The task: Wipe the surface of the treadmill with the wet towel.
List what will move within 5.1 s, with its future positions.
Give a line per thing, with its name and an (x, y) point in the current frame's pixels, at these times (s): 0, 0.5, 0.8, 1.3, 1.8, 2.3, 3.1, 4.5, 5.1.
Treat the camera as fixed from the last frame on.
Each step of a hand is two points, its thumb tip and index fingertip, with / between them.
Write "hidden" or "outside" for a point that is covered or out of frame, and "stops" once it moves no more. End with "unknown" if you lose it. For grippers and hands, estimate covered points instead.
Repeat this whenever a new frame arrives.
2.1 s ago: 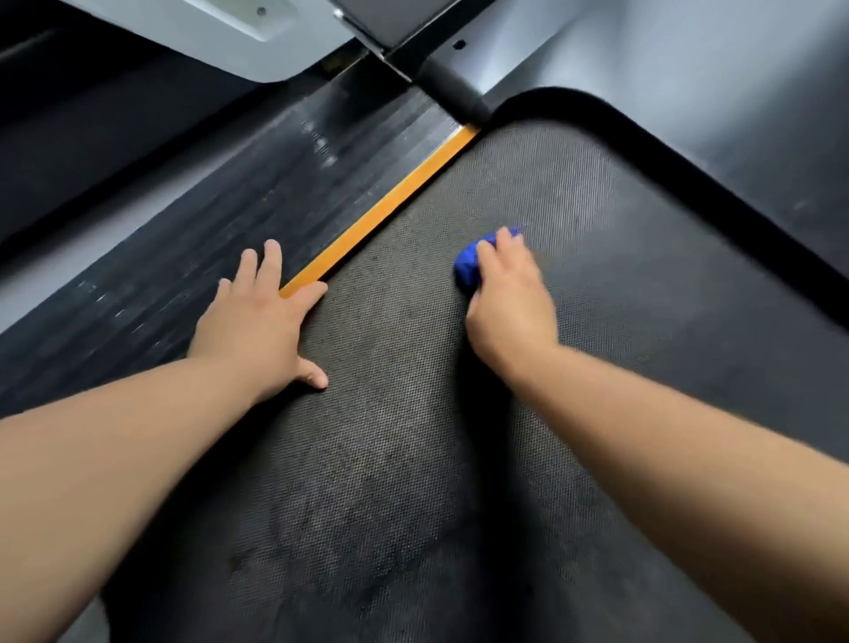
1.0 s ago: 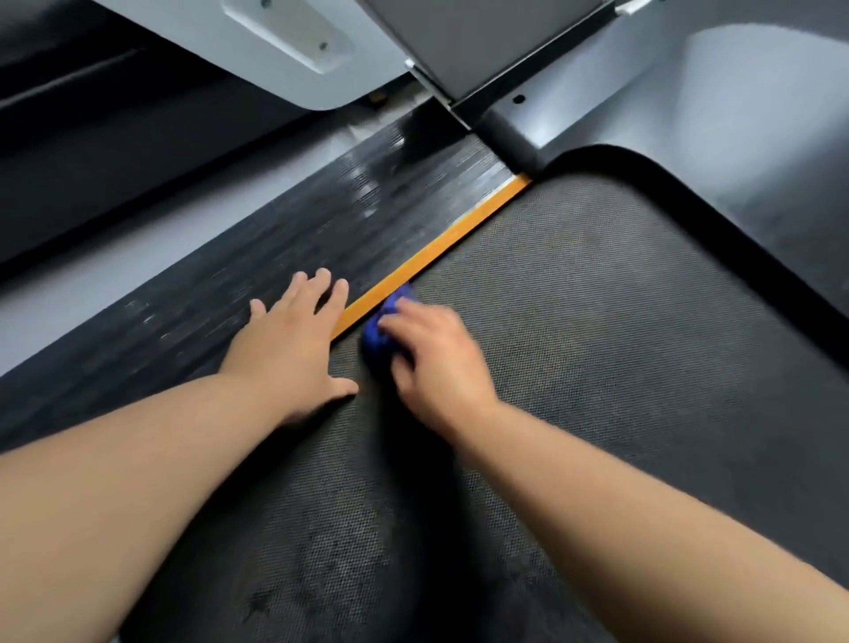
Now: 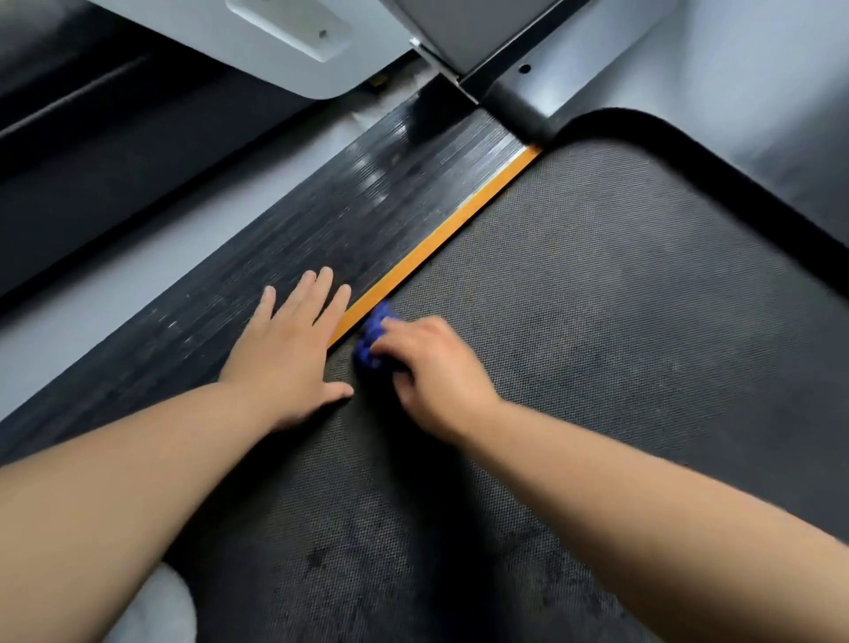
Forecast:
blue towel: (375, 337) (366, 354) (485, 257) (475, 276) (413, 324) (440, 360) (318, 445) (425, 525) (396, 560)
left hand: (365, 382)/(343, 274) (339, 421)/(323, 293) (299, 409)/(326, 294) (266, 376)/(330, 295) (269, 369)/(327, 298) (274, 370)/(326, 302) (288, 376)/(330, 309) (370, 511)/(435, 416) (343, 509)/(441, 412)
right hand: (411, 371)/(381, 359) (392, 393)/(367, 373) (500, 293)/(488, 269) (499, 304)/(481, 290) (427, 352)/(405, 325) (442, 403)/(428, 372) (323, 487)/(315, 457) (415, 578)/(416, 534) (396, 622)/(396, 566)

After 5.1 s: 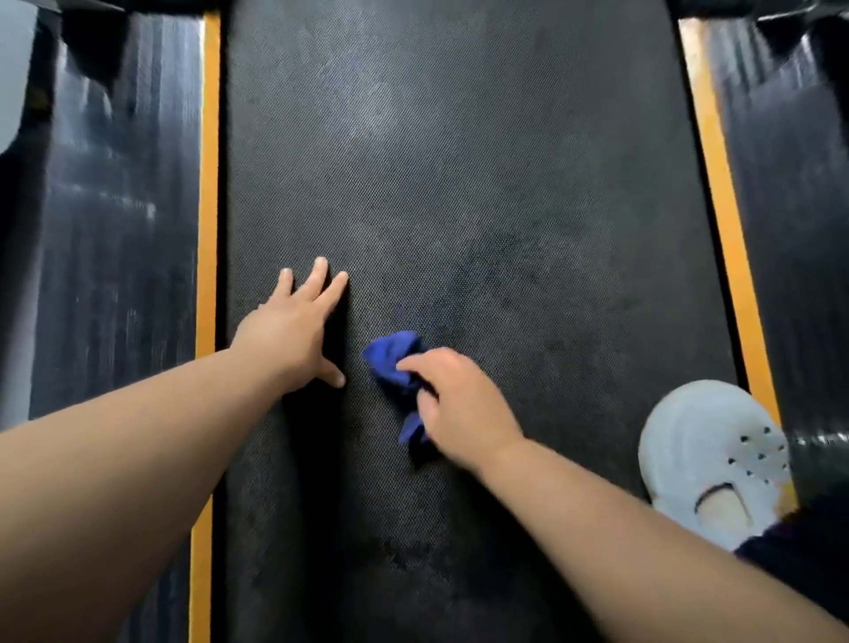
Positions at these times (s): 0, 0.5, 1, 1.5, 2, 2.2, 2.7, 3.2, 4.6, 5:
blue towel: (398, 369) (436, 324) (423, 288) (448, 246) (494, 252) (593, 198) (582, 162) (605, 177) (624, 188) (600, 283)
left hand: (344, 387)/(342, 268) (348, 389)/(332, 258) (343, 384)/(315, 256) (339, 382)/(312, 256) (469, 232)/(477, 208) (527, 164)/(550, 143) (556, 134)/(595, 135) (568, 202)/(586, 142) (622, 126)/(610, 164) (443, 342)/(453, 248)
right hand: (430, 396)/(403, 374) (477, 338)/(449, 315) (455, 308)/(436, 284) (462, 275)/(450, 262) (489, 261)/(465, 207) (633, 195)/(639, 158) (662, 148)/(615, 122) (640, 180)/(676, 151) (645, 185)/(627, 147) (567, 306)/(591, 299)

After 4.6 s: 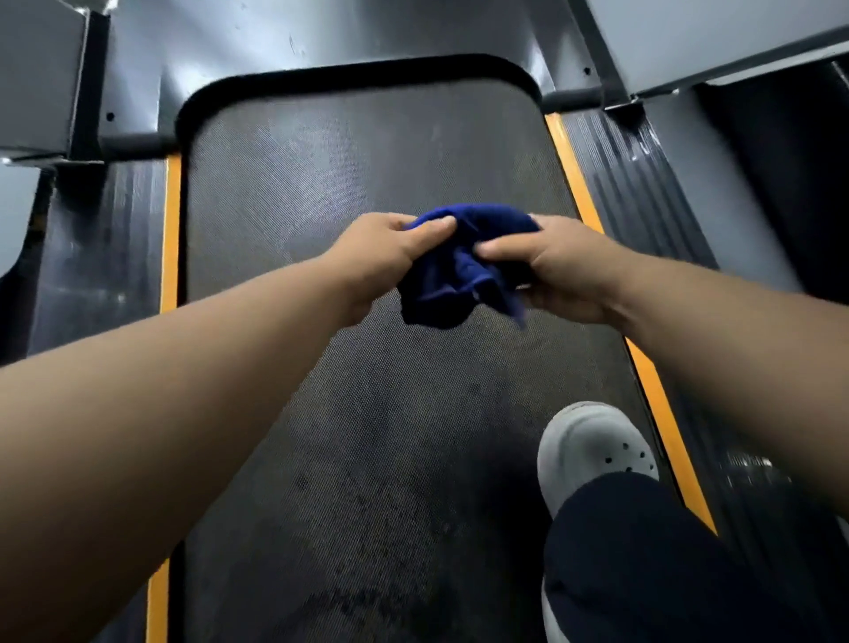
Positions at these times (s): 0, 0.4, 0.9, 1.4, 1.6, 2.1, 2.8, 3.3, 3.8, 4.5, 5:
blue towel: (464, 262) (504, 330) (455, 339) (457, 313) (483, 303) (456, 311) (529, 277) (541, 265) (485, 315) (570, 291) (543, 353)
left hand: (451, 221)/(450, 247) (379, 395)/(381, 313) (376, 396)/(382, 313) (376, 398)/(381, 314) (393, 353)/(391, 271) (403, 371)/(403, 282) (401, 371)/(404, 282) (400, 370)/(403, 281) (401, 371)/(404, 282) stops
right hand: (475, 260)/(462, 233) (479, 352)/(500, 343) (465, 366)/(458, 360) (463, 333)/(455, 326) (473, 321)/(469, 318) (454, 332)/(451, 334) (531, 295)/(521, 285) (520, 300)/(519, 281) (499, 338)/(492, 323) (575, 304)/(573, 283) (555, 375)/(542, 349)

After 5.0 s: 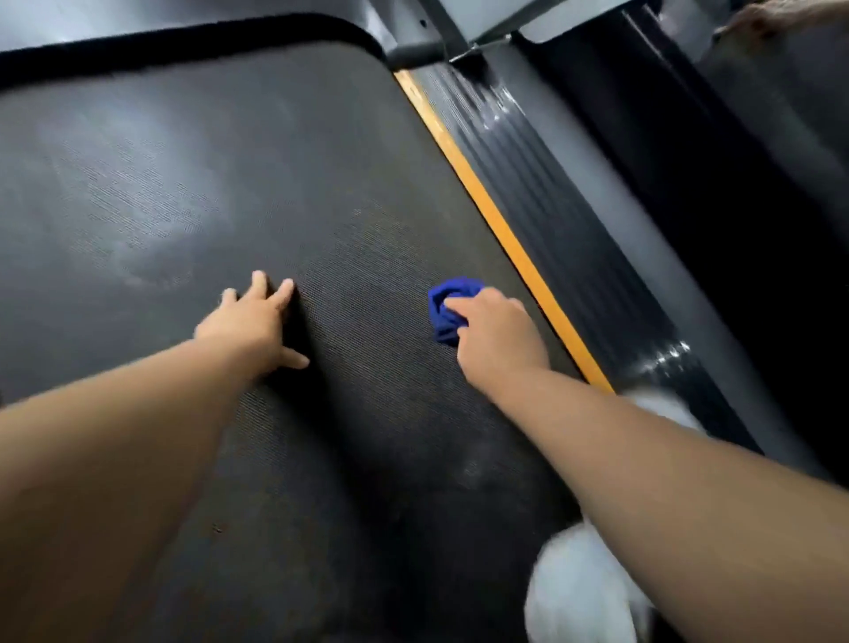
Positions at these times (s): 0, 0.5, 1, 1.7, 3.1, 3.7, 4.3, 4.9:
blue towel: (452, 308) (463, 228) (456, 230) (470, 246) (509, 338) (497, 305) (507, 340) (467, 448)
left hand: (315, 365)/(293, 277) (306, 364)/(288, 279) (399, 390)/(373, 292) (395, 390)/(374, 291) (393, 424)/(373, 332) (393, 423)/(370, 331) (394, 425)/(365, 339) (376, 467)/(320, 382)
right hand: (469, 325)/(451, 304) (483, 247)/(473, 233) (467, 256)/(455, 225) (481, 265)/(465, 243) (519, 346)/(503, 329) (511, 302)/(497, 292) (515, 357)/(505, 343) (489, 475)/(459, 468)

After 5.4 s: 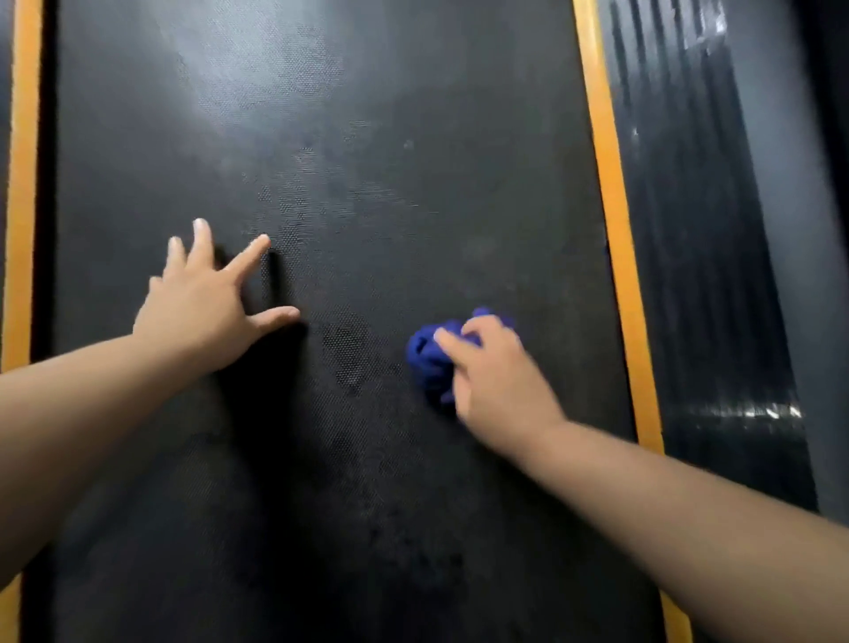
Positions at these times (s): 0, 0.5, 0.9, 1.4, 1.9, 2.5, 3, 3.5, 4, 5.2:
blue towel: (444, 353) (386, 337) (337, 378) (344, 312) (323, 267) (280, 248) (269, 364) (217, 415) (120, 417) (20, 350)
left hand: (302, 313)/(265, 236) (273, 342)/(249, 251) (242, 373)/(200, 277) (215, 395)/(161, 307) (191, 425)/(128, 328) (144, 433)/(49, 345) (290, 411)/(291, 378) (238, 444)/(237, 427) (150, 445)/(149, 401) (54, 380)/(17, 357)
right hand: (465, 371)/(447, 339) (408, 348)/(391, 322) (352, 390)/(341, 372) (358, 318)/(352, 306) (326, 271)/(323, 250) (286, 267)/(288, 252) (311, 305)/(308, 268) (298, 321)/(283, 276) stops

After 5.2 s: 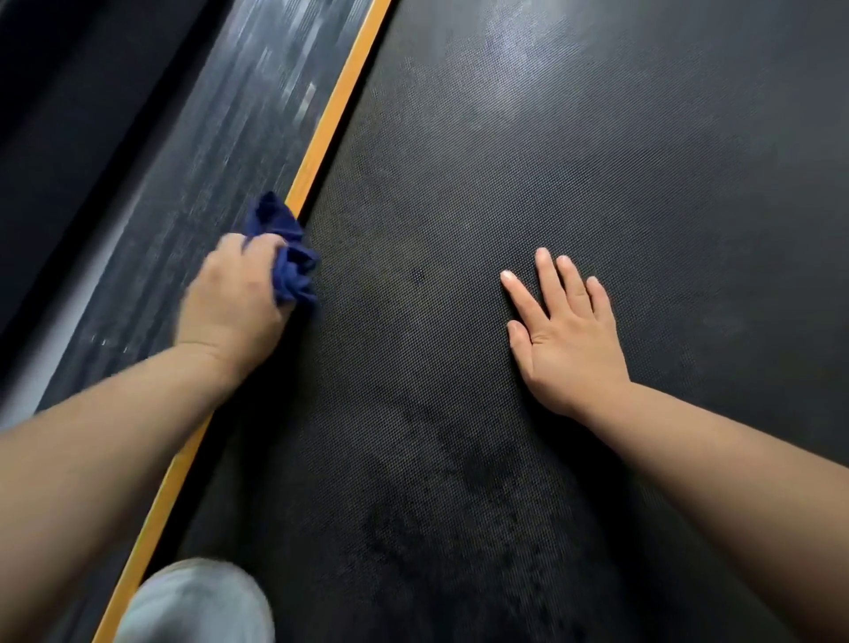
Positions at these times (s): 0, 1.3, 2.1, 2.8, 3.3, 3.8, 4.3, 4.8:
blue towel: (281, 249) (477, 299) (416, 216) (548, 293) (471, 263) (378, 225) (323, 246) (316, 268)
left hand: (293, 285)/(276, 253) (477, 309)/(479, 283) (426, 232)/(428, 210) (529, 333)/(567, 259) (257, 361)/(205, 285) (221, 369)/(203, 314) (196, 410)/(172, 344) (197, 413)/(175, 341)
right hand: (514, 320)/(512, 273) (517, 329)/(511, 280) (529, 331)/(613, 237) (545, 345)/(602, 230) (481, 283)/(477, 245) (390, 239)/(380, 223) (339, 263)/(333, 249) (326, 288)/(317, 267)

